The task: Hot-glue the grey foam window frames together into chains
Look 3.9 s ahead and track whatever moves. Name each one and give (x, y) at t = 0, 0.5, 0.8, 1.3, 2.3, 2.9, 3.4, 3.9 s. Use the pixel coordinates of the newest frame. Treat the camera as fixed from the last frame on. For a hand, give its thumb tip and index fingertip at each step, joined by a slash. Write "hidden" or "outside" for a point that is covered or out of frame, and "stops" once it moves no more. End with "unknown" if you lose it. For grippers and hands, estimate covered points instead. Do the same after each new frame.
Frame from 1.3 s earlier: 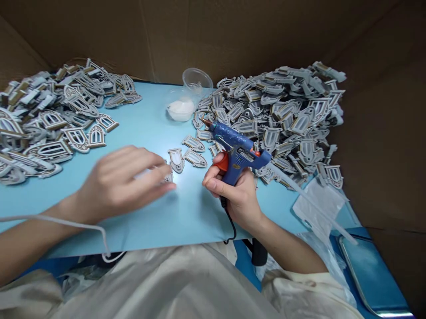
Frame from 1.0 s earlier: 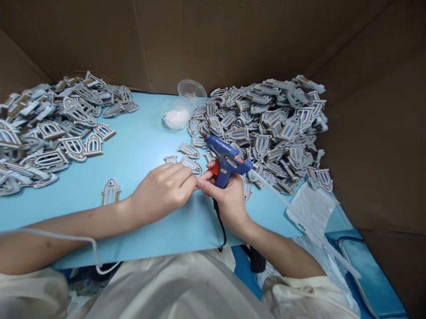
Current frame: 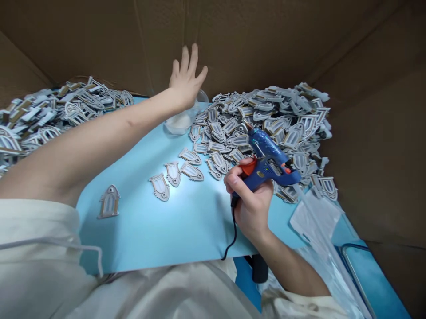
blue hot glue gun: (269, 158) (249, 166) (239, 166) (245, 162) (208, 183) (191, 192) stops
grey foam window frame: (110, 202) (110, 202) (110, 201) (194, 190) (172, 189) (168, 184) stops
grey foam window frame: (159, 187) (159, 187) (159, 187) (158, 178) (132, 164) stops
grey foam window frame: (173, 174) (173, 174) (173, 174) (166, 168) (152, 157) stops
grey foam window frame: (190, 157) (190, 157) (190, 157) (189, 156) (166, 141) stops
left hand: (202, 102)/(208, 75) (114, 210)/(121, 179) (122, 207)/(122, 184) (194, 201)/(198, 175) (176, 205)/(170, 175) (173, 194)/(169, 173) stops
right hand: (228, 172)/(242, 164) (229, 175)/(222, 171) (220, 175)/(215, 170) (226, 168)/(219, 167) (199, 189)/(208, 199) (191, 201)/(199, 208) stops

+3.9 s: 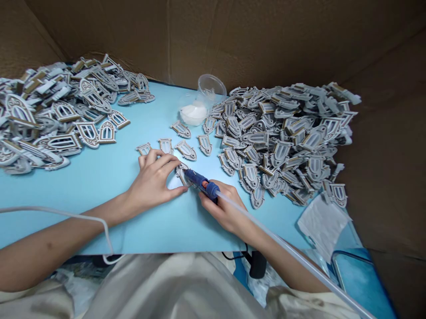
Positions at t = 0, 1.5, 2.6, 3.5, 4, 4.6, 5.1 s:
blue hot glue gun: (202, 183) (201, 184) (360, 137) (285, 155) (205, 184) (202, 185) (202, 185)
grey foam window frame: (182, 175) (183, 175) (185, 182) (186, 184) (183, 177) stops
left hand: (185, 185)/(182, 165) (185, 186)/(182, 166) (175, 183)/(188, 167) (187, 200)/(183, 171) (186, 190)/(176, 172) stops
right hand: (201, 192)/(212, 200) (200, 194)/(211, 203) (329, 140)/(320, 148) (263, 158)/(258, 166) (202, 192)/(215, 202) (199, 193)/(209, 201) (199, 194)/(210, 202)

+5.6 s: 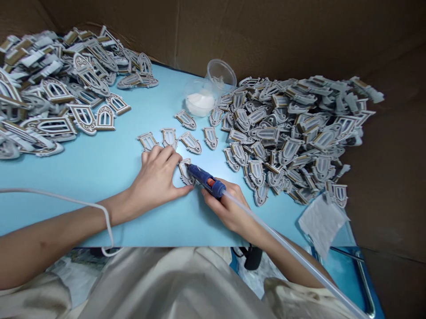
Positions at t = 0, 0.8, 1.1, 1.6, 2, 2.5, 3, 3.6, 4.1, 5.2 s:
blue hot glue gun: (206, 181) (400, 124) (413, 155) outside (415, 145) (330, 146) (320, 146) (313, 149) (294, 150) (200, 192)
grey foam window frame: (186, 172) (187, 169) (186, 171) (186, 173) (185, 170) (193, 172) (195, 178) (172, 139) (179, 147) hidden
left hand: (188, 184)/(180, 166) (186, 182)/(179, 164) (185, 183)/(178, 164) (182, 184)/(181, 155) (185, 184)/(191, 155) (184, 182)/(205, 157) (188, 193)/(205, 152) (177, 150)/(172, 125) (186, 161)/(184, 134) (48, 151)/(80, 211)
right hand: (204, 189)/(216, 198) (355, 143)/(319, 147) outside outside (372, 145)/(362, 150) (304, 148)/(293, 152) (296, 148)/(286, 148) (288, 150)/(278, 147) (271, 153)/(268, 148) (171, 216)/(172, 204)

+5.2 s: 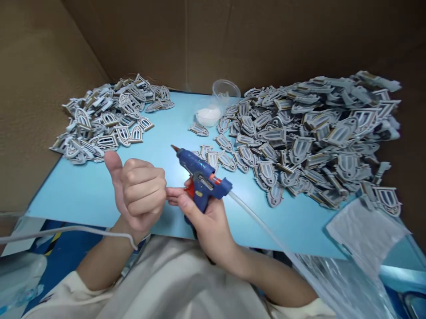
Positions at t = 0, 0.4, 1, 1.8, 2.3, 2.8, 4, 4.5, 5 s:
blue hot glue gun: (202, 177) (202, 194) (206, 184) (315, 193) (317, 172) (265, 135) (351, 227) (350, 224) (374, 221)
grey foam window frame: (167, 145) (167, 145) (167, 145) (167, 145) (196, 161) hidden (204, 161) stops
grey foam window frame: (198, 130) (198, 130) (198, 130) (198, 130) (198, 130) (198, 130) (198, 130) (198, 130) (205, 141)
left hand: (111, 146)/(122, 187) (79, 145)/(109, 187) (94, 144)/(118, 186) (113, 146)/(119, 173) (212, 180)/(200, 134) (232, 169)/(217, 138) (217, 156)/(219, 137) (201, 136)/(204, 133) (202, 143)/(201, 137)
right hand: (179, 190)/(182, 188) (159, 209)/(181, 199) (157, 201)/(174, 192) (243, 201)/(265, 193) (267, 183)/(278, 181) (242, 150)/(245, 151) (339, 232)/(352, 242) (335, 226)/(373, 225) (285, 177)/(294, 161)

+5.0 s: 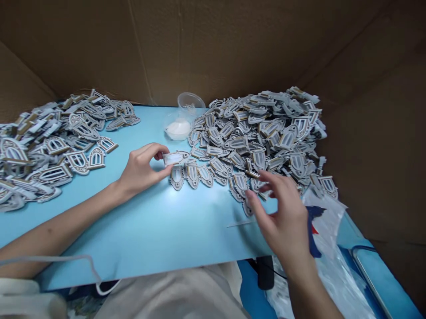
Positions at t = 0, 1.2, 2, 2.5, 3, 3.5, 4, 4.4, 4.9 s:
grey foam window frame: (174, 159) (163, 169) (159, 147) (172, 188) (170, 192) (203, 194) (289, 102) (293, 88) (283, 95)
left hand: (170, 162)/(168, 156) (170, 175)/(171, 160) (166, 151)/(171, 144) (175, 195)/(180, 177) (170, 197)/(179, 180) (204, 204)/(217, 170) (214, 199)/(225, 156) (202, 189)/(214, 158) (199, 186)/(210, 158)
right hand: (248, 189)/(253, 172) (173, 180)/(177, 163) (172, 181)/(171, 176) (194, 200)/(194, 191) (191, 197)/(197, 188) (196, 199)/(197, 188) (285, 107)/(284, 105) (301, 87)/(308, 77) (299, 86)/(301, 88)

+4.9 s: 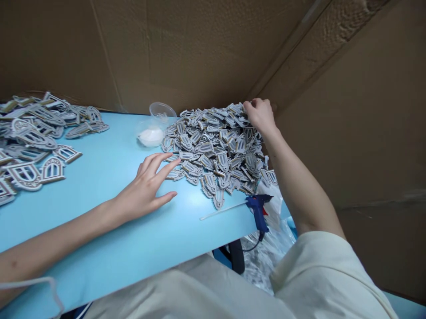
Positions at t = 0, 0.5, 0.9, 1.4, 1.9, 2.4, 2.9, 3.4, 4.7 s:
grey foam window frame: (53, 169) (53, 169) (53, 169) (50, 172) (102, 195) (133, 202) stops
grey foam window frame: hidden hidden hidden hidden (74, 162) (116, 175) (114, 175) (114, 175) (131, 182)
grey foam window frame: hidden hidden hidden hidden (36, 201) (58, 191) (91, 204) (107, 212) (105, 209)
left hand: (174, 187)/(181, 160) (103, 175)/(105, 157) (28, 167)/(19, 155) (44, 175)/(37, 169) (108, 204)/(105, 188) (80, 193)/(78, 180) (84, 204)/(95, 213) (118, 217)/(124, 211) (129, 212)/(122, 189)
right hand: (245, 104)/(247, 105) (191, 152)/(182, 144) (153, 174)/(148, 167) (34, 158)/(31, 143) (99, 170)/(98, 163) (135, 182)/(134, 176) (96, 158)/(93, 158) (156, 185)/(148, 183) (141, 187)/(139, 177)

